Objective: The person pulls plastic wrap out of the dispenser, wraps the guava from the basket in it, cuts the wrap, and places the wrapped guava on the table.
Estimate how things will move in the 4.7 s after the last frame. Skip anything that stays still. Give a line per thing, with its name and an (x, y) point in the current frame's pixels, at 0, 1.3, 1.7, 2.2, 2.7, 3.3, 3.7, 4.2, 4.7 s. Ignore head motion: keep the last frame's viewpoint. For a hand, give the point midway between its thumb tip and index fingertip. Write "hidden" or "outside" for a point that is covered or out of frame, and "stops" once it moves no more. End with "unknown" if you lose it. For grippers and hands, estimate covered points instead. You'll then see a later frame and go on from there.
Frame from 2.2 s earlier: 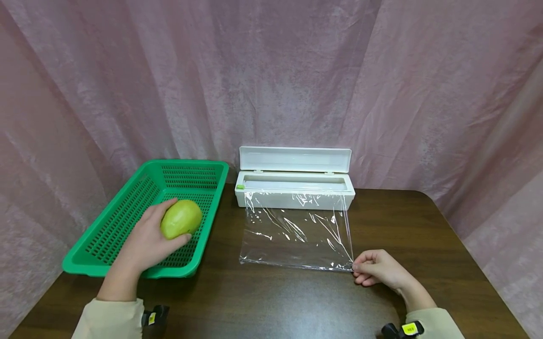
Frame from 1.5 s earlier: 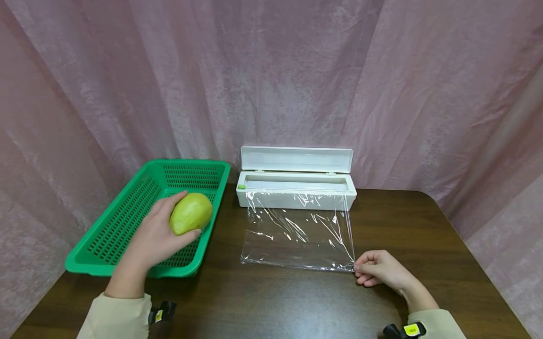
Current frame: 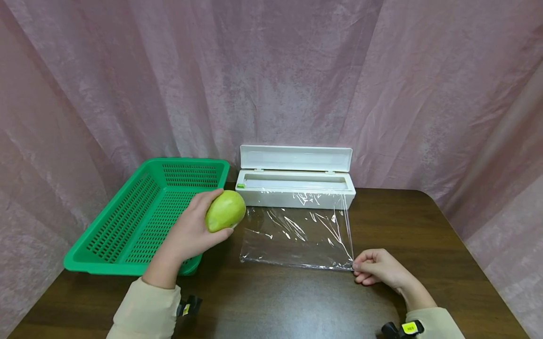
green guava: (225, 212) (255, 222) (263, 225) (271, 227) (281, 226) (290, 227) (296, 227) (305, 228) (304, 229)
clear plastic wrap sheet: (297, 230) hidden (298, 230) (298, 231) (300, 230) (306, 234) (305, 242) stops
left hand: (225, 209) (255, 221) (262, 223) (271, 226) (280, 225) (289, 227) (296, 228) (303, 229) (303, 230)

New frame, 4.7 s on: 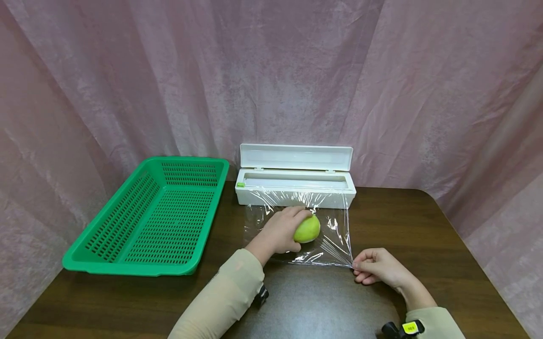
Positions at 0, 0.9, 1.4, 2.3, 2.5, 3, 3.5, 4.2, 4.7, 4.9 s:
clear plastic wrap sheet: (305, 244) (302, 235) (301, 234) (301, 231) stops
left hand: (303, 229) (298, 229) (295, 231) (299, 223) (300, 223) (298, 225) (288, 227) (272, 233) (253, 258) (250, 259)

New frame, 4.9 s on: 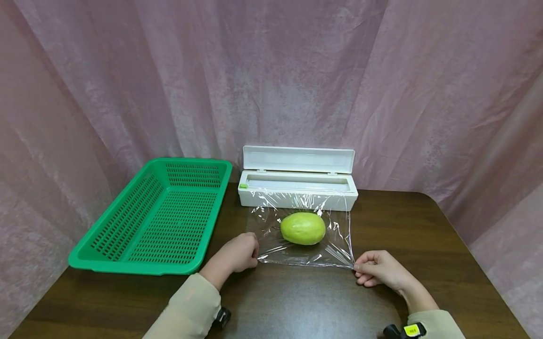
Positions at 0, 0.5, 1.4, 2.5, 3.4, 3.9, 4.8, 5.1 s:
clear plastic wrap sheet: (301, 231) (301, 229) (300, 224) (299, 221) (295, 218) (295, 218) (298, 218) (300, 218)
left hand: (251, 260) (253, 252) (256, 238) (258, 233) (257, 231) (257, 228) (290, 222) (302, 219)
right hand: (352, 268) (351, 257) (318, 251) (306, 244) (305, 225) (302, 220) (299, 215) (300, 215)

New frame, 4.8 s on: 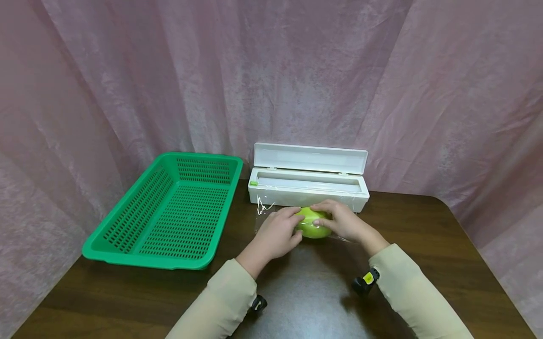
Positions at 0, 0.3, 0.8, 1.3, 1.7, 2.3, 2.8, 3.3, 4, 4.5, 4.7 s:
left hand: (300, 222) (311, 219) (310, 217) (308, 216) (307, 214) (306, 212) (306, 212) (305, 212) (303, 209) (304, 209) (304, 204)
right hand: (309, 215) (309, 215) (310, 214) (309, 213) (308, 211) (310, 215) (312, 212) (313, 227) (310, 224) (307, 222) (306, 221)

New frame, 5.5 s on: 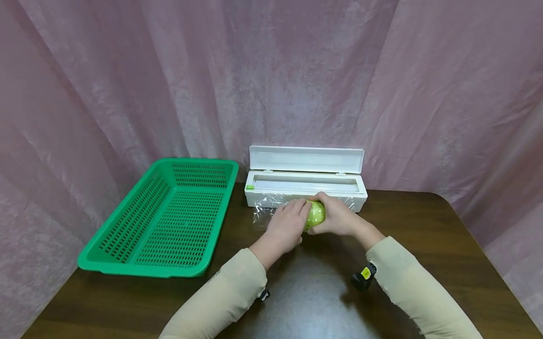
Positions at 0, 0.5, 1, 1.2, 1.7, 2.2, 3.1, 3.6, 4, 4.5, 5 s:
green guava: (311, 215) (313, 212) (313, 213) (313, 212) (311, 212) (312, 216) (312, 223) (312, 227) (312, 230) (312, 234) (312, 238)
clear plastic wrap sheet: (311, 211) (313, 210) (312, 210) (312, 210) (310, 209) (311, 211) (310, 216) (310, 218) (310, 219) stops
left hand: (303, 221) (306, 216) (306, 214) (306, 212) (305, 211) (306, 216) (306, 224) (307, 227) (306, 231) (306, 235) (306, 239)
right hand: (305, 216) (308, 208) (311, 215) (312, 214) (310, 212) (312, 216) (312, 224) (312, 228) (312, 232) (311, 235) (311, 239)

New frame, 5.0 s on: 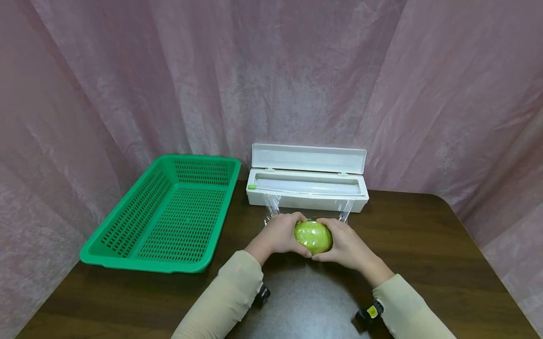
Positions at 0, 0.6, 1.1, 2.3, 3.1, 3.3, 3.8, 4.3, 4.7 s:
green guava: (313, 237) (313, 240) (313, 238) (311, 228) (312, 227) (312, 226) (312, 224) (309, 220) (310, 218)
left hand: (306, 238) (307, 241) (305, 238) (308, 224) (304, 226) (304, 225) (305, 223) (302, 221) (304, 218)
right hand: (312, 238) (311, 242) (311, 237) (308, 230) (309, 227) (308, 226) (310, 225) (311, 220) (313, 217)

